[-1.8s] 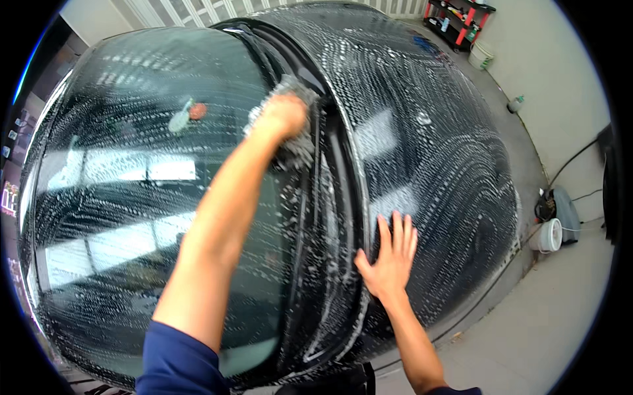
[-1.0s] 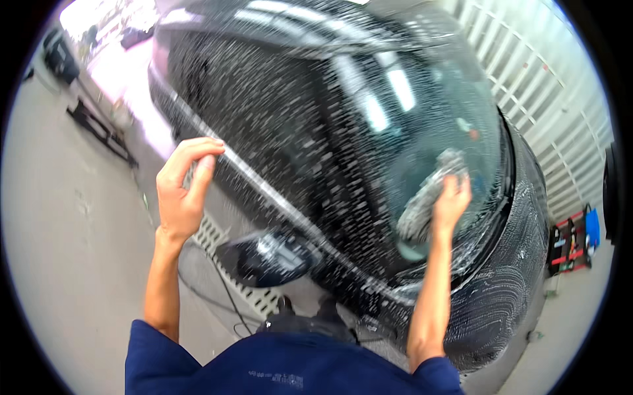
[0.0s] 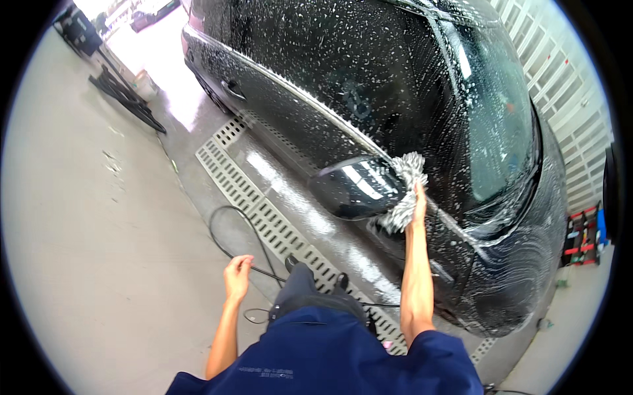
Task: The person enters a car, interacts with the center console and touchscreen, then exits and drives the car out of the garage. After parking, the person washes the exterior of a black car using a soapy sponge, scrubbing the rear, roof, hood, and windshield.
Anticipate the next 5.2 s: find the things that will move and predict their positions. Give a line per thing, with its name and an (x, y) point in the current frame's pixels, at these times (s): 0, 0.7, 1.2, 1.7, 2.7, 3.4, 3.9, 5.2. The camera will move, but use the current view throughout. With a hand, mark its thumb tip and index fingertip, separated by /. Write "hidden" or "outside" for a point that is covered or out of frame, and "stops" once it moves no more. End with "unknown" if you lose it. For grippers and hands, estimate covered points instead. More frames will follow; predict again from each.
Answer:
gray shaggy wash mitt: (404, 193) (353, 210) (304, 201) (340, 54) (232, 8) outside outside outside
left hand: (247, 258)/(251, 258) (245, 166)/(249, 169) (251, 118)/(254, 122) (260, 27)/(254, 15) (212, 32)/(212, 26) (254, 9)/(241, 2) outside outside
right hand: (415, 182)/(405, 177) (337, 218)/(356, 210) (333, 200)/(333, 189) (325, 47)/(351, 43) (221, 15)/(223, 8) outside outside outside

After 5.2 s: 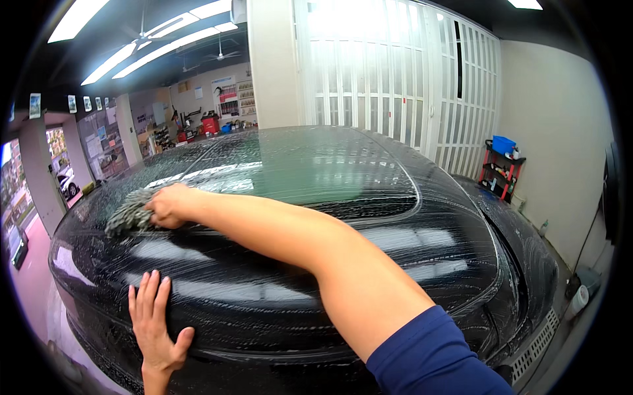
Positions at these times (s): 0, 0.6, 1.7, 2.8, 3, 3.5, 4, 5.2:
gray shaggy wash mitt: (136, 212) (442, 165) outside (107, 337) (267, 390) (72, 272) (133, 219) (171, 170)
left hand: (196, 327)/(163, 281) (183, 326)/(155, 281) (118, 366)/(106, 349) (88, 330)/(77, 317) (84, 326)/(74, 316) (93, 333)/(79, 318) (59, 274)/(56, 259) (57, 274)/(57, 260)
right hand: (157, 221)/(153, 209) (437, 167)/(444, 166) outside (112, 342)/(98, 325) (261, 387)/(291, 380) (62, 262)/(66, 252) (120, 216)/(142, 201) (175, 176)/(183, 175)

